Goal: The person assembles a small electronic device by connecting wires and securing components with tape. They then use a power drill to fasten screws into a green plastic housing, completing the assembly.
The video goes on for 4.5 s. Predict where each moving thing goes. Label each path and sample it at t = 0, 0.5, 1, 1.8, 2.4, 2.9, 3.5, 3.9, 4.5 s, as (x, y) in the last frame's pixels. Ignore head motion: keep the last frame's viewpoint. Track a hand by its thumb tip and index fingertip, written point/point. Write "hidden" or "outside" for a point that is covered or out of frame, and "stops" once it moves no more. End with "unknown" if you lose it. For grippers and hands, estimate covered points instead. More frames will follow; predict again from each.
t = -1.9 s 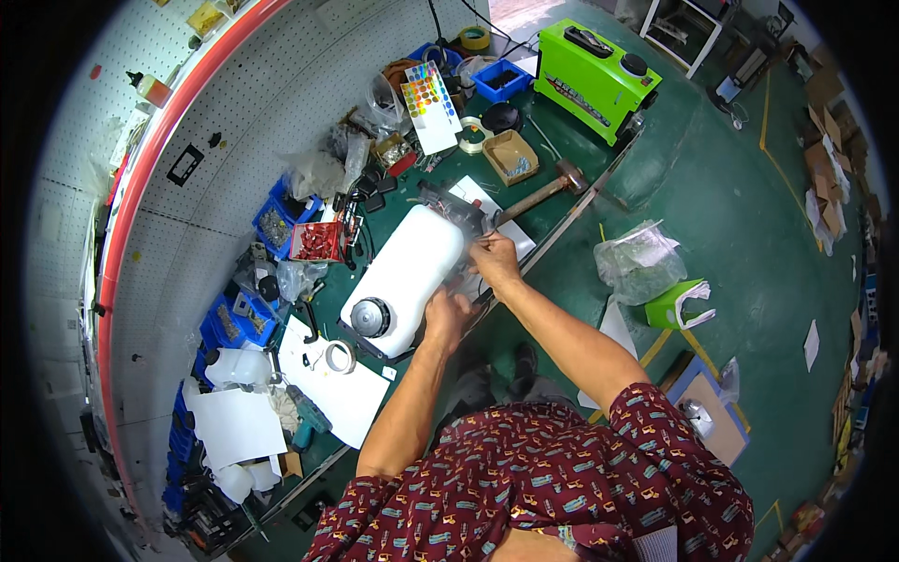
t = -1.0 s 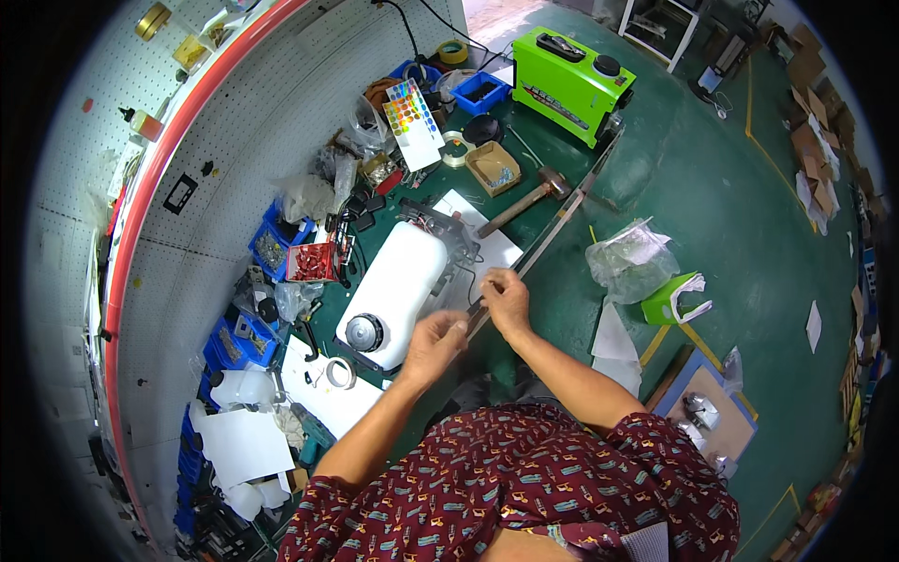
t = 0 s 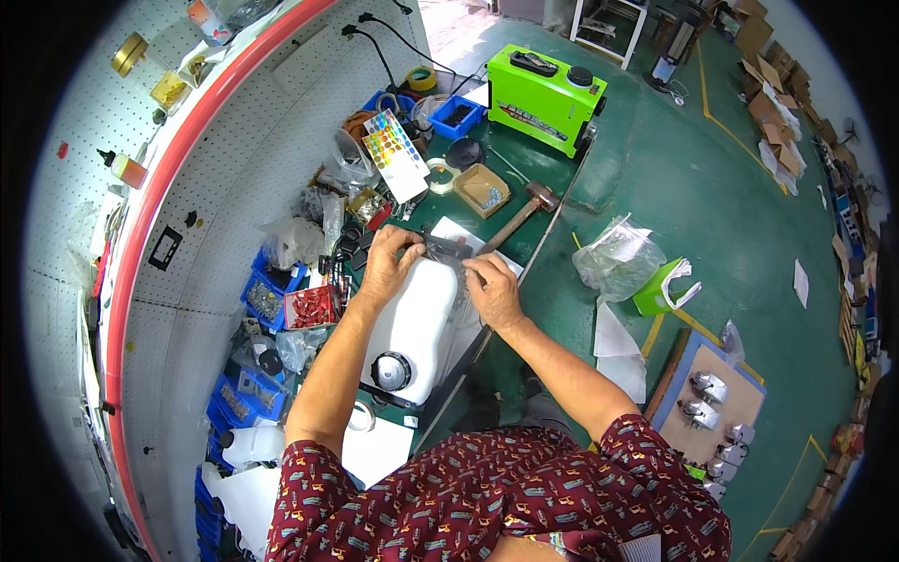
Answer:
thin black wire: hidden hidden (482, 310) (462, 297) (455, 293) (462, 293) (470, 292) stops
left hand: (421, 250)/(416, 241) (418, 247)/(413, 251) (414, 249)/(406, 229) (399, 248)/(402, 233) stops
right hand: (470, 273)/(469, 262) (467, 272)/(475, 250) (477, 278)/(477, 250) (471, 312)/(465, 307) (467, 293)/(468, 289) (469, 290)/(474, 285) (474, 287)/(474, 286) (479, 289)/(476, 281) (468, 294)/(464, 290)

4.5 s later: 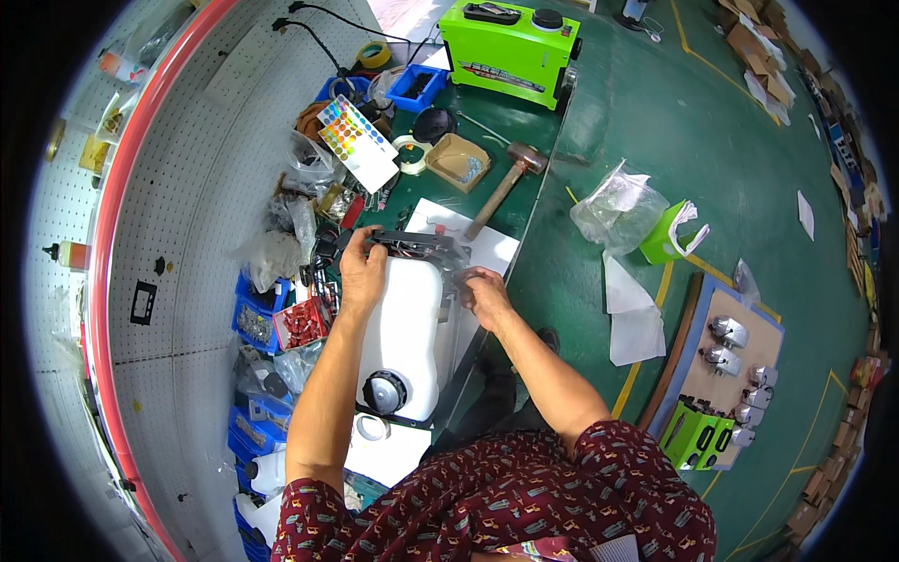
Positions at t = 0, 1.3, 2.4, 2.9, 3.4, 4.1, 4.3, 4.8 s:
thin black wire: (469, 280) (472, 279) (470, 270) (480, 298) (484, 306) (499, 280) (490, 285) (494, 292)
left hand: (379, 248)/(379, 229) (379, 248)/(379, 229) (381, 247)/(383, 228) (381, 244)/(378, 228) (374, 241)/(374, 226) (377, 280)/(369, 269) (494, 376)/(501, 376) (452, 341)/(451, 337)
right hand: (462, 279)/(457, 276) (460, 284)/(470, 251) (459, 277)/(462, 244) (494, 312)/(494, 294) (491, 317)/(493, 322) (503, 280)/(504, 285) (489, 274)/(490, 281) (498, 271)/(493, 281)

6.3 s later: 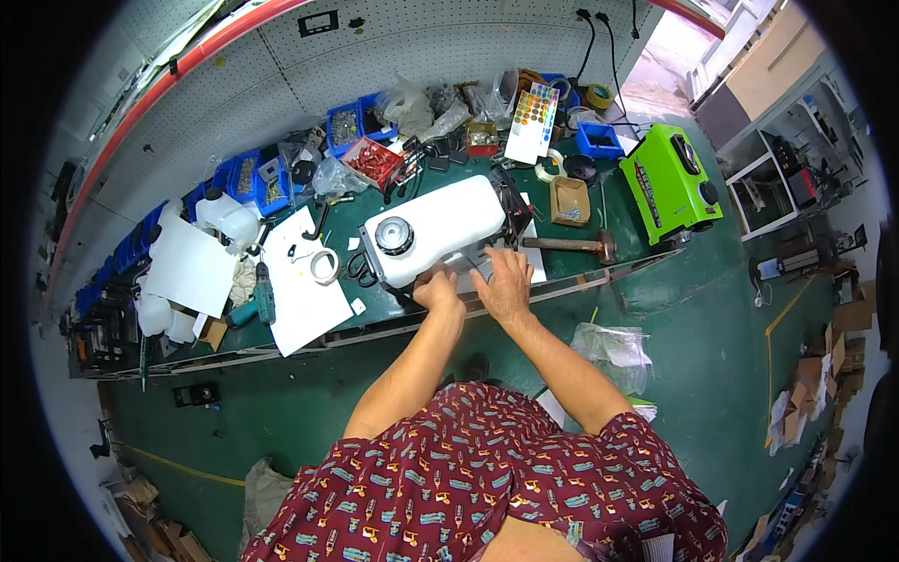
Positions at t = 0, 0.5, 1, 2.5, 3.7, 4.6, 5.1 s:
thin black wire: (514, 244) (491, 269) (485, 274) (504, 258) hidden hidden (514, 253)
left hand: (438, 259)/(433, 265) (421, 279)/(426, 277) (450, 240)/(458, 171) (458, 245)/(460, 177) (483, 236)/(504, 180) (488, 230)/(504, 192) (486, 231)/(503, 189)
right hand: (476, 267)/(485, 262) (431, 261)/(432, 265) (433, 257)/(436, 261) (487, 288)/(490, 280) (509, 215)/(516, 200) (514, 215)/(528, 215) (521, 251)/(527, 239)

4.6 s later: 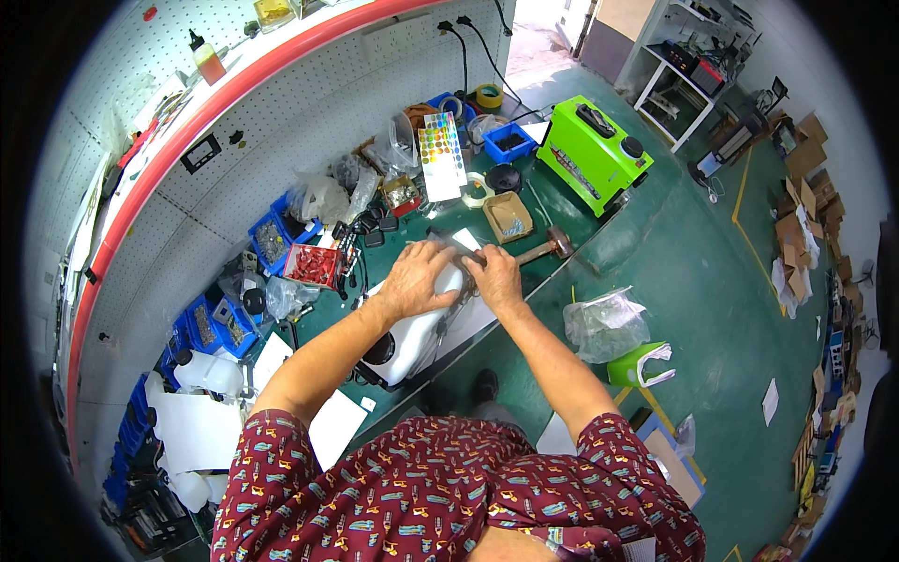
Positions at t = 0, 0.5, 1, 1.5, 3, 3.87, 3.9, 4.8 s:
thin black wire: hidden (482, 295) (458, 309) (457, 305) (437, 318) (444, 317) (444, 317) hidden
left hand: (450, 292)/(448, 249) (448, 292)/(446, 246) (455, 285)/(444, 248) (449, 261)/(440, 243) (446, 257)/(440, 227) (450, 257)/(439, 225) (449, 257)/(439, 225) (415, 274)/(410, 230)
right hand: (465, 263)/(478, 256) (487, 292)/(486, 277) (473, 276)/(483, 266) (471, 291)/(479, 267) (417, 339)/(425, 337) (441, 322)/(438, 320) (442, 319)/(439, 319) (451, 319)/(448, 316)

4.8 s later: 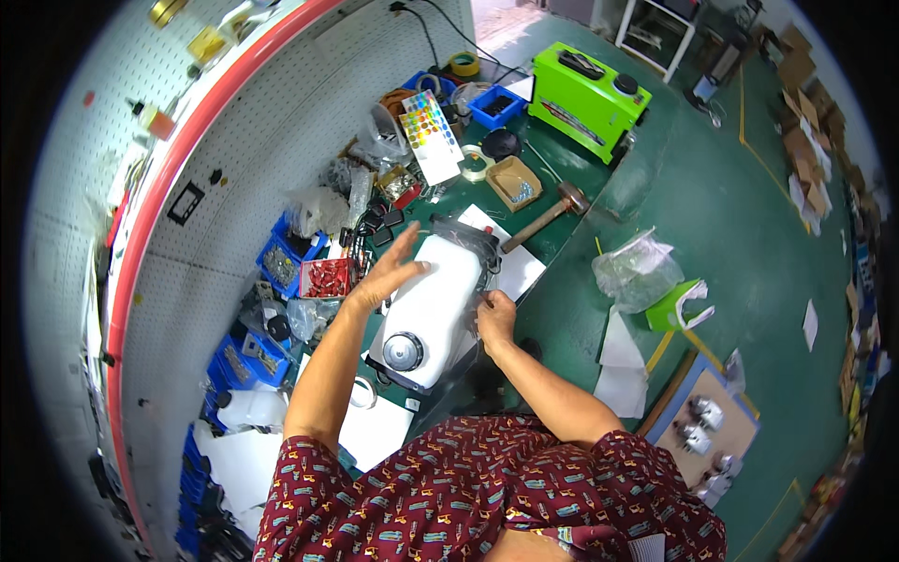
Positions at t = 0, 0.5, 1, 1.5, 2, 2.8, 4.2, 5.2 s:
green U-shaped housing cover with round hole: hidden hidden hidden hidden hidden hidden (626, 258) (728, 223)
white wrapping sheet: (645, 254) (645, 254) (645, 254) (645, 254) (645, 254) (645, 254) (643, 264) (668, 233)
left hand: (429, 266)/(415, 221) (436, 286)/(428, 254) (436, 281)/(427, 256) (428, 280)/(420, 260) (425, 279)/(419, 260) (362, 250)/(357, 223) (580, 216)/(587, 205) (595, 216)/(593, 207)
right hand: (479, 301)/(475, 299) (465, 322)/(469, 308) (459, 343)/(465, 318) (457, 355)/(462, 335) (449, 362)/(454, 350) (496, 352)/(505, 340) (635, 247)/(633, 253) (718, 247)/(714, 248)

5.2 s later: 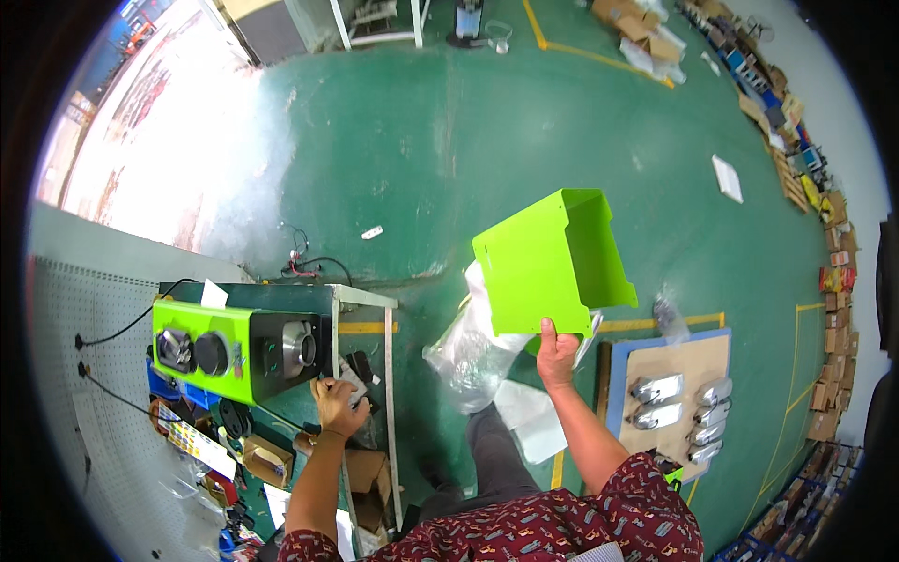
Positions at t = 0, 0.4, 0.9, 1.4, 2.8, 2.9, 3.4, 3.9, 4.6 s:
green U-shaped housing cover with round hole: (551, 264) (577, 385) (458, 536) (336, 557) (329, 537) (332, 542) (334, 532) (338, 523) outside
left hand: (363, 401)/(354, 391) (388, 405)/(429, 393) (417, 561)/(449, 538) outside/(373, 556) (291, 532)/(311, 532) (291, 533)/(311, 534) (301, 528)/(320, 527) (304, 529)/(319, 525) outside
right hand: (546, 324)/(542, 322) (675, 423)/(656, 399) (568, 516)/(523, 503) outside/(388, 545) (352, 551)/(352, 525) (354, 553)/(353, 528) (352, 538)/(349, 520) (336, 536)/(335, 517) (291, 556)/(278, 541)

